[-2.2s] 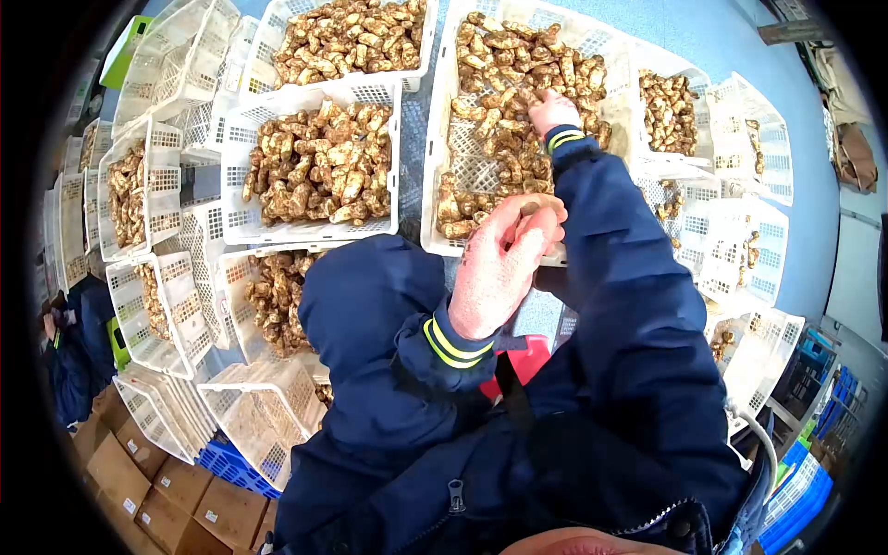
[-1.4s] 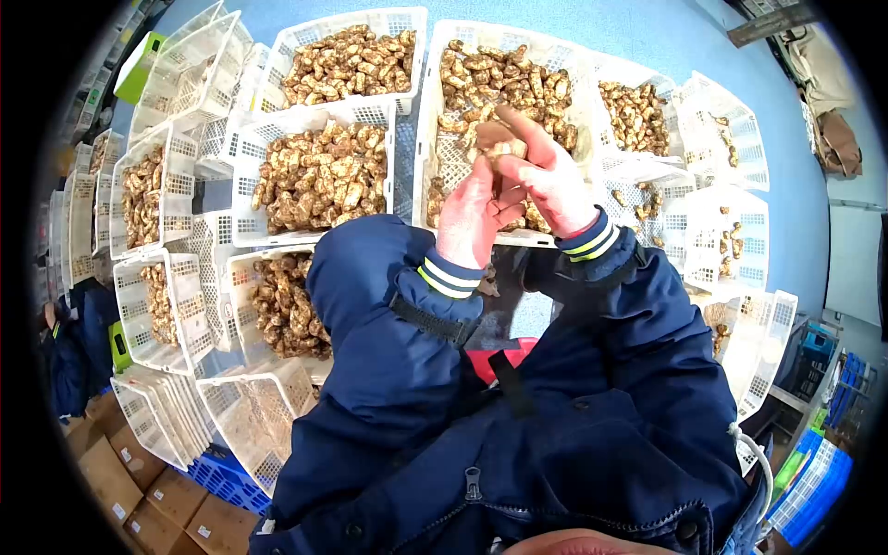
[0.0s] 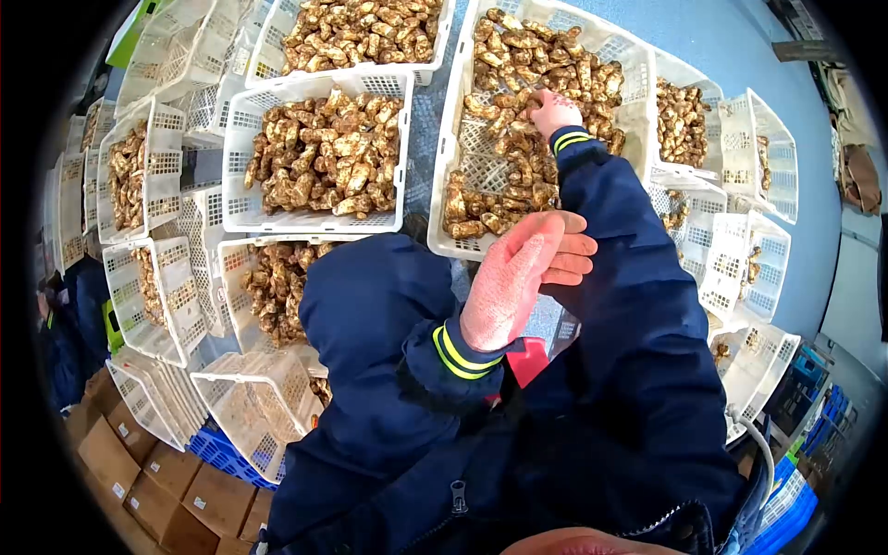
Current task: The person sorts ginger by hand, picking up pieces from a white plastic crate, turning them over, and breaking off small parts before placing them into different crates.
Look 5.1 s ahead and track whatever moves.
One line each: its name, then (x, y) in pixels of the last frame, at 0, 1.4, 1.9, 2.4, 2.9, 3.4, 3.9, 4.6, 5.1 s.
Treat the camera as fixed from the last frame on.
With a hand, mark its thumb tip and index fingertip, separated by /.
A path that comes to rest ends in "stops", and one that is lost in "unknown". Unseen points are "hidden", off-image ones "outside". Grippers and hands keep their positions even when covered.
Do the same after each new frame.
knobby tan ginger piece: hidden (513, 122) (552, 152) hidden hidden hidden hidden hidden hidden
knobby tan ginger piece: hidden hidden hidden hidden (510, 104) (580, 116) hidden hidden hidden
knobby tan ginger piece: hidden hidden hidden hidden hidden hidden hidden (470, 133) (563, 173)
left hand: (551, 221)/(579, 222) (550, 223)/(580, 226) (546, 225)/(571, 227) (557, 234)/(578, 233) (557, 229)/(586, 234) (559, 234)/(582, 234) (561, 239)/(581, 235) (533, 227)/(570, 226) (490, 202)/(530, 196)
right hand: (530, 106)/(538, 89) (519, 123)/(510, 108) (575, 161)/(549, 104) (711, 116)/(698, 103) (523, 103)/(512, 85) (600, 125)/(597, 117) (722, 114)/(703, 96) (466, 144)/(471, 131) (599, 166)/(582, 132)

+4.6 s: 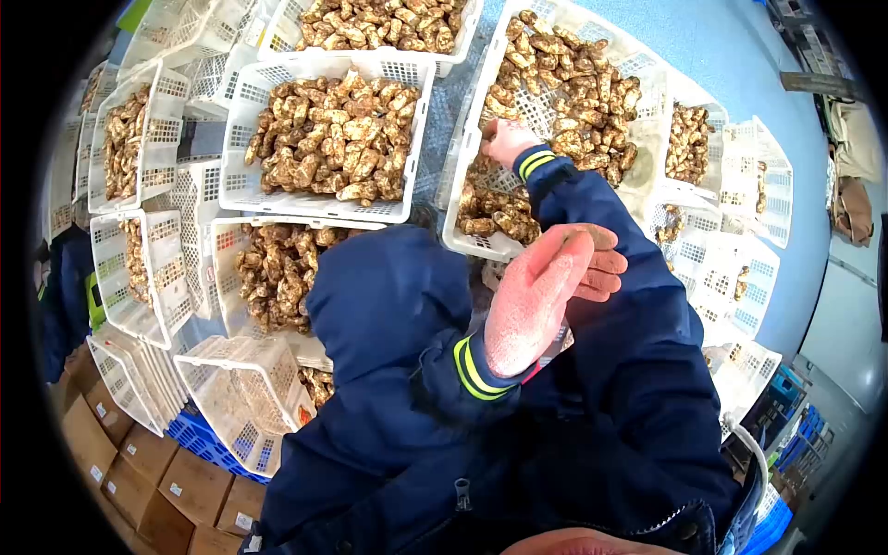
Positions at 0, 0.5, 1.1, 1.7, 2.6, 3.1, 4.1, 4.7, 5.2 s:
knobby tan ginger piece: (488, 130) (601, 185) (654, 164) hidden hidden hidden hidden hidden hidden
knobby tan ginger piece: hidden hidden hidden (504, 128) (653, 245) (639, 238) hidden hidden hidden
knobby tan ginger piece: hidden hidden hidden hidden hidden hidden (600, 100) (667, 224) (635, 232)
left hand: (581, 234)/(607, 236) (534, 205)/(565, 202) (574, 224)/(585, 216) (598, 238)/(615, 239) (613, 256)/(632, 251) (606, 248)/(624, 252) (608, 256)/(629, 253) (602, 248)/(618, 247) (589, 232)/(601, 222)
right hand: (484, 141)/(489, 128) (637, 182)/(623, 149) (693, 170)/(665, 127) (509, 151)/(509, 140) (686, 273)/(673, 206) (678, 233)/(661, 200) (595, 107)/(601, 85) (707, 234)/(680, 166) (678, 251)/(650, 164)

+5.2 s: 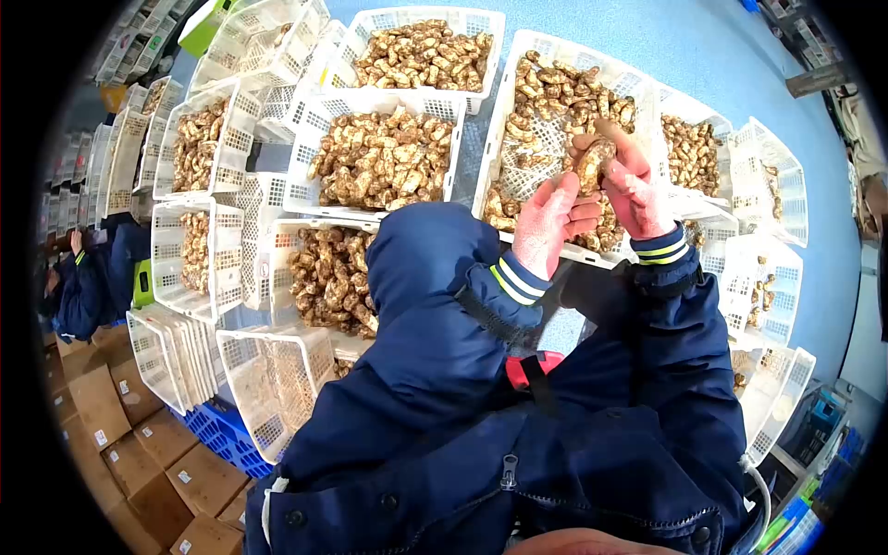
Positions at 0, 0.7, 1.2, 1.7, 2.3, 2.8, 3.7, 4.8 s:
knobby tan ginger piece: hidden hidden (527, 87) (588, 130) (569, 183) hidden hidden hidden
left hand: (565, 178)/(579, 177) (567, 184)/(585, 185) (528, 163)/(554, 165) (543, 169)/(562, 165) (554, 172)/(555, 157) (555, 175)/(564, 166) (537, 165)/(525, 142) (549, 182)/(548, 170)
right hand: (620, 162)/(598, 121) (595, 124)/(588, 123) (525, 91)/(532, 77) (603, 114)/(590, 105) (579, 199)/(567, 173) (687, 124)/(675, 116) (588, 102)/(574, 92) (694, 141)/(675, 123)

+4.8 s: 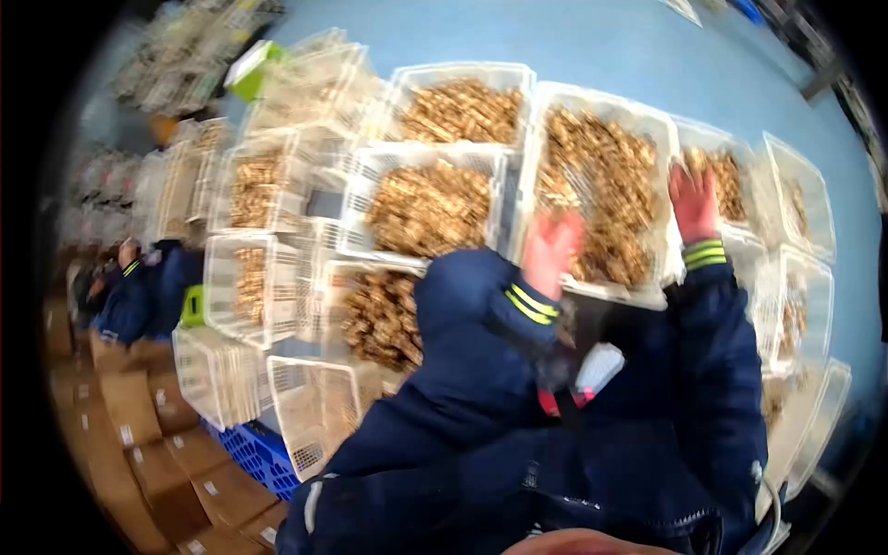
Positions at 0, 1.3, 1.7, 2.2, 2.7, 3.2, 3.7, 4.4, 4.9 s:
thick pale ginger piece: hidden (593, 197) (602, 207) (586, 205) (565, 215) (571, 223) (566, 216) (568, 222) (558, 214)
left hand: (572, 224)/(571, 214) (563, 219)/(566, 207) (586, 228)/(599, 224) (569, 220)/(564, 193) (530, 197)/(564, 185) (546, 202)/(567, 195) (536, 198)/(560, 187) (538, 201)/(561, 195) (519, 199)/(551, 185)
right hand: (702, 171)/(683, 157) (608, 183)/(594, 174) (613, 220)/(607, 173) (610, 218)/(607, 183) (606, 223)/(601, 203) (621, 212)/(612, 198) (612, 217)/(604, 207) (610, 220)/(603, 207) (606, 226)/(598, 212)

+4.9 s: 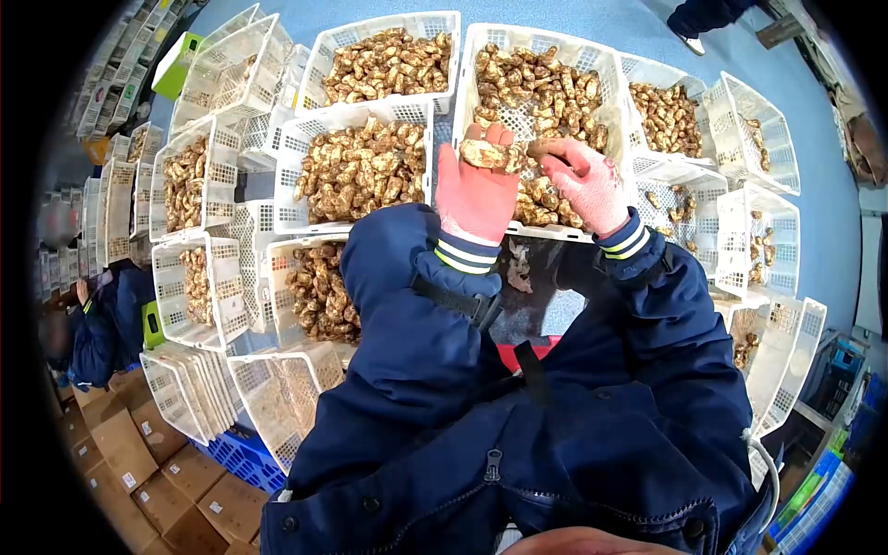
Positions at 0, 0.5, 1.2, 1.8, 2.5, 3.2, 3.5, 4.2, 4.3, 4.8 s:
thick pale ginger piece: (491, 155) (458, 138) hidden hidden hidden hidden hidden hidden hidden hidden
knobby tan ginger piece: hidden hidden hidden hidden hidden hidden (502, 193) (537, 159) (534, 155) (587, 115)
left hand: (444, 144)/(480, 124) (408, 150)/(459, 125) (494, 147)/(528, 141) (493, 148)/(525, 144) (494, 149)/(524, 142) (397, 154)/(420, 135) (395, 150)/(423, 131) (533, 178)/(537, 169) (531, 170)/(539, 165) (501, 149)/(529, 155)
right hand: (549, 163)/(538, 149) (552, 156)/(543, 142) (510, 191)/(507, 183) (501, 192)/(499, 184) (495, 186)/(492, 179) (512, 184)/(507, 178) (513, 199)/(509, 197) (570, 132)/(552, 120) (577, 124)/(554, 112) (613, 100)/(596, 96)

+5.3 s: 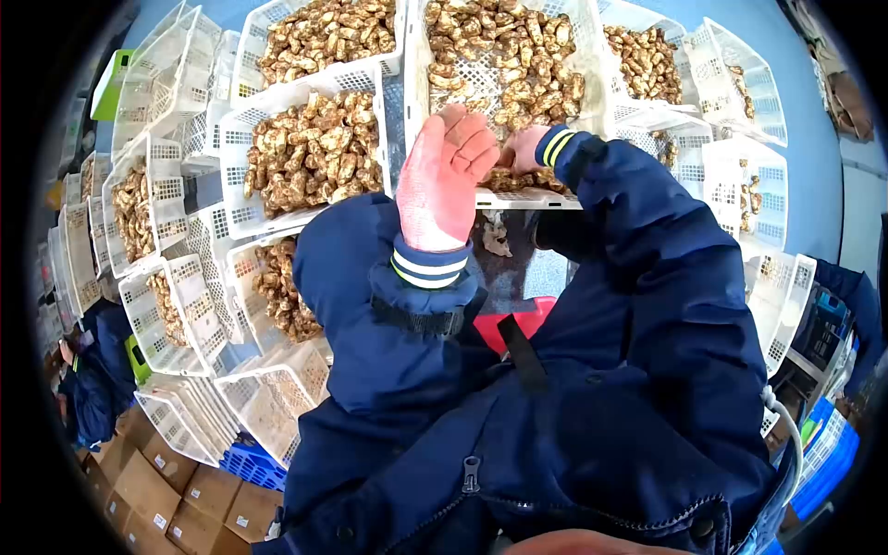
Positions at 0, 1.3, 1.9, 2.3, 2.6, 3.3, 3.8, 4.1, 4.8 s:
knobby tan ginger piece: (505, 158) (506, 125) (654, 107) hidden hidden hidden hidden hidden hidden
knobby tan ginger piece: hidden hidden hidden hidden (525, 170) (533, 125) (547, 126) (530, 116) (705, 86)
left hand: (428, 124)/(459, 108) (497, 148)/(493, 122) (493, 133)/(509, 126) (478, 126)/(500, 121) (462, 123)/(488, 116) (501, 133)/(545, 153) (513, 143)/(540, 144) (503, 153)/(500, 127) (474, 138)/(497, 131)
right hand: (523, 165)/(514, 158) (537, 136)/(506, 85) (668, 112)/(648, 79) (628, 131)/(623, 118) (534, 170)/(535, 154) (564, 132)/(533, 75) (559, 129)/(536, 79) (546, 127)/(529, 71) (726, 80)/(714, 74)

